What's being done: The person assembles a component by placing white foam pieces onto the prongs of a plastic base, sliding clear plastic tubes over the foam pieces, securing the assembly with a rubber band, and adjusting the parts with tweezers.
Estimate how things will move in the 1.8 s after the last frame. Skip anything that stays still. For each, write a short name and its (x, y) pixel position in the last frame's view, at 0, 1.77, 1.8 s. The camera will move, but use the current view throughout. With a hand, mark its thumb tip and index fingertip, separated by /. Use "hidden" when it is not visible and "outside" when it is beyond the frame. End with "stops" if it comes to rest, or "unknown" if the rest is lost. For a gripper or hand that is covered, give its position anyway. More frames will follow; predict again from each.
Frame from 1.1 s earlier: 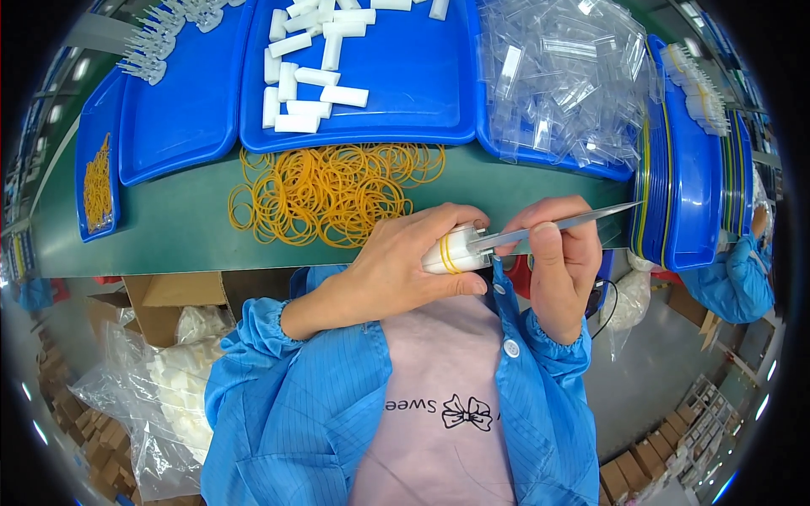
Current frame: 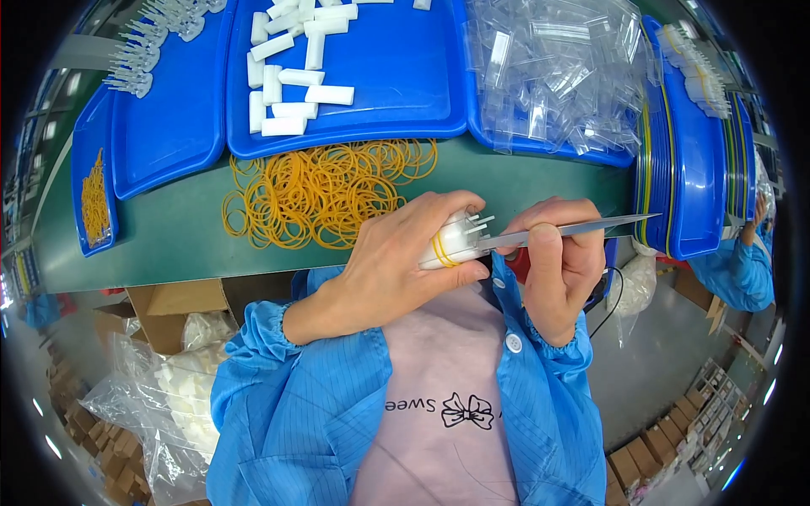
white foam and plastic assembly with rubber band: (451, 244) (450, 220) (450, 220)
metal tweezers: (570, 230) (534, 190) (534, 190)
left hand: (481, 277)/(476, 204) (418, 190)/(463, 176) (415, 191)/(467, 179)
right hand: (540, 229)/(532, 220) (449, 254)/(472, 171) (449, 256)/(475, 173)

